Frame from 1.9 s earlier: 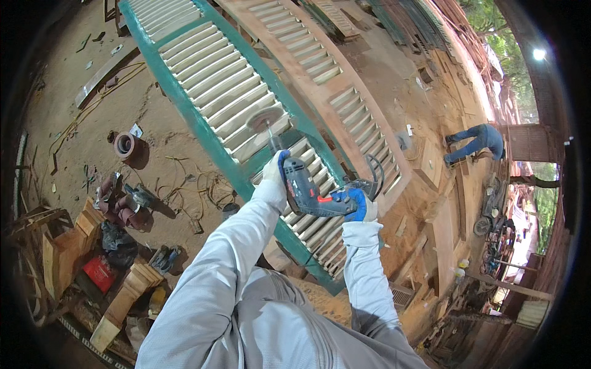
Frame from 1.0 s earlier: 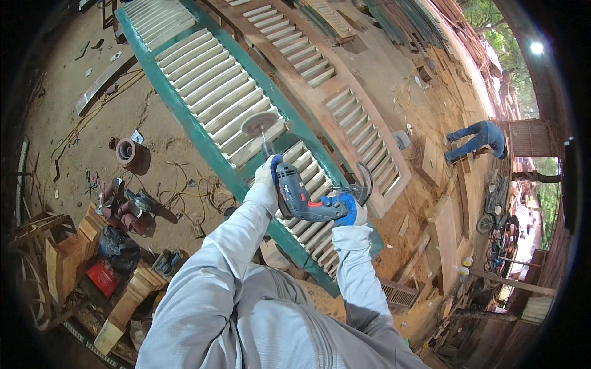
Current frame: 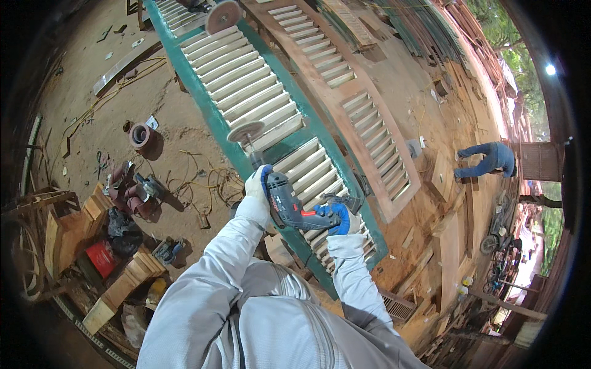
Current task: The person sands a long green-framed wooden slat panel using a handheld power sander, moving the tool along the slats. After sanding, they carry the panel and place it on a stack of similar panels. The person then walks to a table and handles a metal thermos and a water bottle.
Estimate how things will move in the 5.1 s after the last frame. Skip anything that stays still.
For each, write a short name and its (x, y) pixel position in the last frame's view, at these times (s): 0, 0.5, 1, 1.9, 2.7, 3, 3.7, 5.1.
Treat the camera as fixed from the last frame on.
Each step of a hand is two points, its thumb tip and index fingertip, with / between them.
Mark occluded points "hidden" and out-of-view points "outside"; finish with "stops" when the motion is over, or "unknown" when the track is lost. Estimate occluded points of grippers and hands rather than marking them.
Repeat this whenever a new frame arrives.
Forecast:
blue-gray corded drill with sanding disc: (283, 198) (278, 193) (287, 174) (315, 170) (305, 179) (314, 172) (312, 169) (289, 178)
left hand: (267, 165)/(270, 169) (259, 163)/(265, 166) (273, 145)/(282, 152) (303, 140)/(307, 146) (286, 152)/(290, 155) (298, 142)/(301, 147) (302, 134)/(303, 139) (272, 149)/(277, 153)
right hand: (331, 207)/(332, 205) (328, 199)/(328, 196) (335, 184)/(336, 186) (357, 177)/(357, 177) (350, 184)/(351, 182) (357, 180)/(356, 182) (352, 184)/(351, 184) (335, 173)/(335, 175)

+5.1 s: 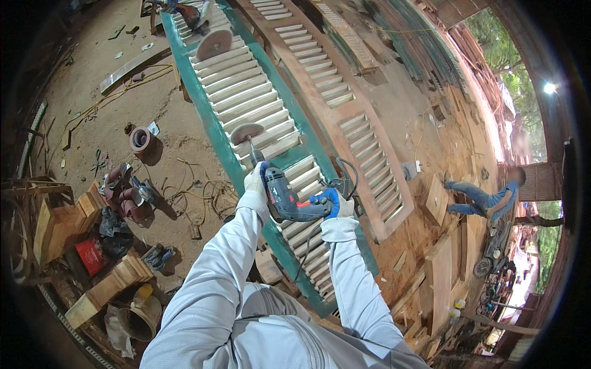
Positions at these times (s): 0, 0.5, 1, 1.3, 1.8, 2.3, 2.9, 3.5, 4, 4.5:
blue-gray corded drill with sanding disc: (281, 192) (280, 192) (283, 175) (298, 165) (302, 173) (284, 184) (278, 191) (304, 162) (271, 180) (272, 177)
left hand: (265, 162)/(270, 167) (262, 163)/(268, 168) (270, 144)/(273, 150) (290, 131)/(290, 139) (294, 140)/(295, 146) (272, 154)/(275, 160) (264, 160)/(268, 166) (295, 130)/(299, 138) (256, 152)/(260, 157) (260, 147)/(263, 154)
right hand: (326, 189)/(326, 191) (324, 189)/(325, 186) (328, 174)/(330, 173) (341, 176)/(340, 172) (344, 184)/(345, 182) (329, 185)/(330, 186) (322, 194)/(325, 191) (340, 178)/(342, 177) (317, 182)/(317, 178) (318, 179)/(320, 178)

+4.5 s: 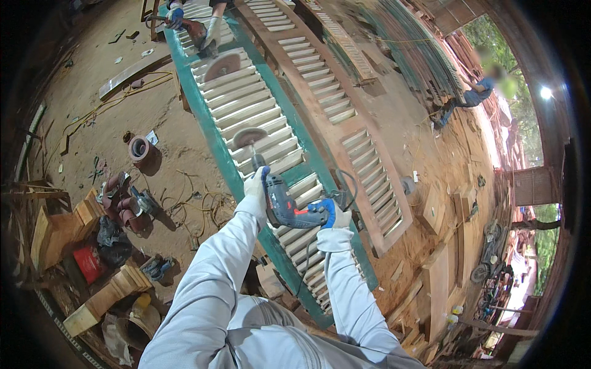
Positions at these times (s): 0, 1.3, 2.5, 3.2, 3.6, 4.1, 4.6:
blue-gray corded drill with sanding disc: (279, 198) (287, 183) (289, 188) (297, 186) (306, 164) (296, 165) (281, 178)
left hand: (267, 167)/(269, 174) (275, 150)/(276, 155) (276, 158)/(277, 164) (287, 153)/(290, 161) (299, 128)/(302, 137) (285, 133)/(290, 141) (266, 148)/(270, 156)
right hand: (324, 200)/(325, 199) (328, 188)/(329, 188) (332, 188)/(331, 189) (340, 186)/(340, 185) (340, 175)/(340, 173) (335, 167)/(336, 166) (325, 170)/(326, 170)

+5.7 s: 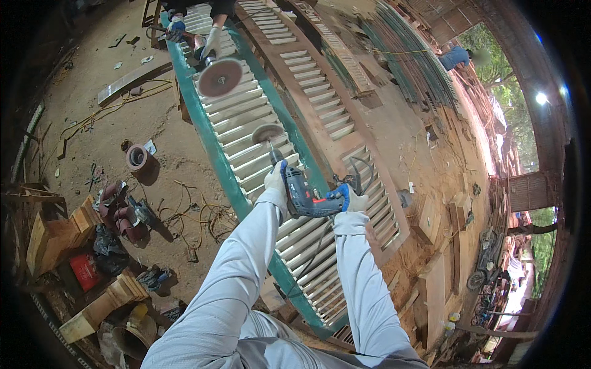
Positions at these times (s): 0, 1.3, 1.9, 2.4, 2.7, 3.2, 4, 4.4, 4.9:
blue-gray corded drill with sanding disc: (296, 188) (259, 203) (268, 188) (288, 177) (293, 167) (257, 183) (268, 188) (286, 178) (276, 202)
left hand: (282, 161)/(288, 168) (239, 173)/(245, 175) (249, 160)/(255, 166) (276, 147)/(280, 153) (284, 134)/(287, 140) (239, 153)/(246, 158) (246, 160)/(255, 165) (267, 149)/(274, 155) (260, 163)/(274, 174)
right hand: (336, 187)/(338, 186) (304, 201)/(307, 198) (312, 178)/(313, 177) (331, 174)/(332, 174) (327, 176)/(329, 174) (303, 184)/(306, 180) (311, 182)/(312, 180) (329, 174)/(329, 175) (327, 208)/(329, 201)

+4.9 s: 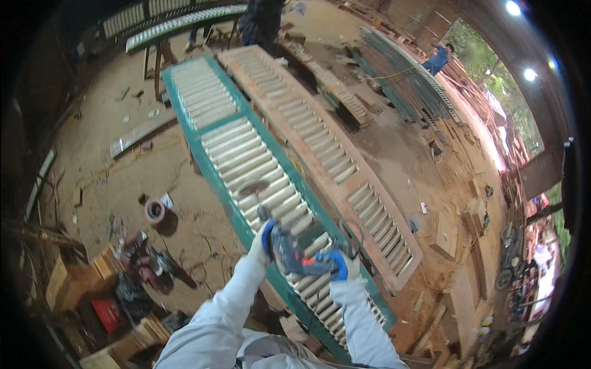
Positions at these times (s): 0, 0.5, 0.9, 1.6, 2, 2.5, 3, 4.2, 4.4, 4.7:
blue-gray corded drill with sanding disc: (287, 251) (256, 331) (280, 364) (236, 310) (207, 239) (244, 234) (291, 230) (288, 258) (287, 259) (279, 231)
left hand: (270, 218)/(283, 226) (238, 307)/(253, 316) (281, 345)/(286, 343) (226, 276)/(233, 281) (203, 207)/(212, 216) (241, 210)/(248, 216) (281, 205)/(288, 209) (271, 235)/(276, 239) (271, 233)/(276, 237) (267, 203)/(272, 208)
right hand: (330, 251)/(332, 245) (340, 366)/(339, 360) outside (287, 363)/(291, 345) (254, 268)/(254, 257) (299, 248)/(291, 247) (340, 235)/(332, 238) (336, 253)/(330, 257) (336, 254)/(330, 256) (326, 231)/(320, 234)

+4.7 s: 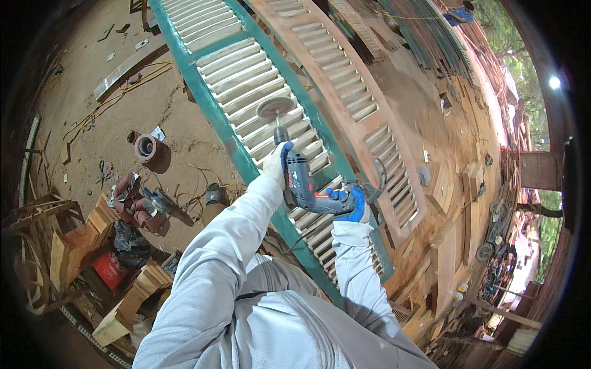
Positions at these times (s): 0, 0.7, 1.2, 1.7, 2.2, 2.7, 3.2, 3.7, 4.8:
blue-gray corded drill with sanding disc: (299, 181) (288, 174) (315, 156) (326, 158) (333, 156) (313, 150) (300, 162) (291, 173) (321, 143)
left hand: (286, 145)/(290, 151) (270, 142)/(276, 146) (306, 121)/(310, 127) (305, 134)/(313, 138) (315, 126)/(320, 130) (302, 116)/(305, 122) (283, 130)/(289, 136) (267, 142)/(274, 147) (301, 115)/(310, 119)
right hand: (354, 189)/(347, 190) (344, 173)/(340, 176) (366, 165)/(361, 168) (374, 153)/(372, 159) (379, 165)/(377, 164) (354, 163)/(351, 164) (348, 161)/(344, 163) (342, 168)/(339, 169) (348, 151)/(348, 146)

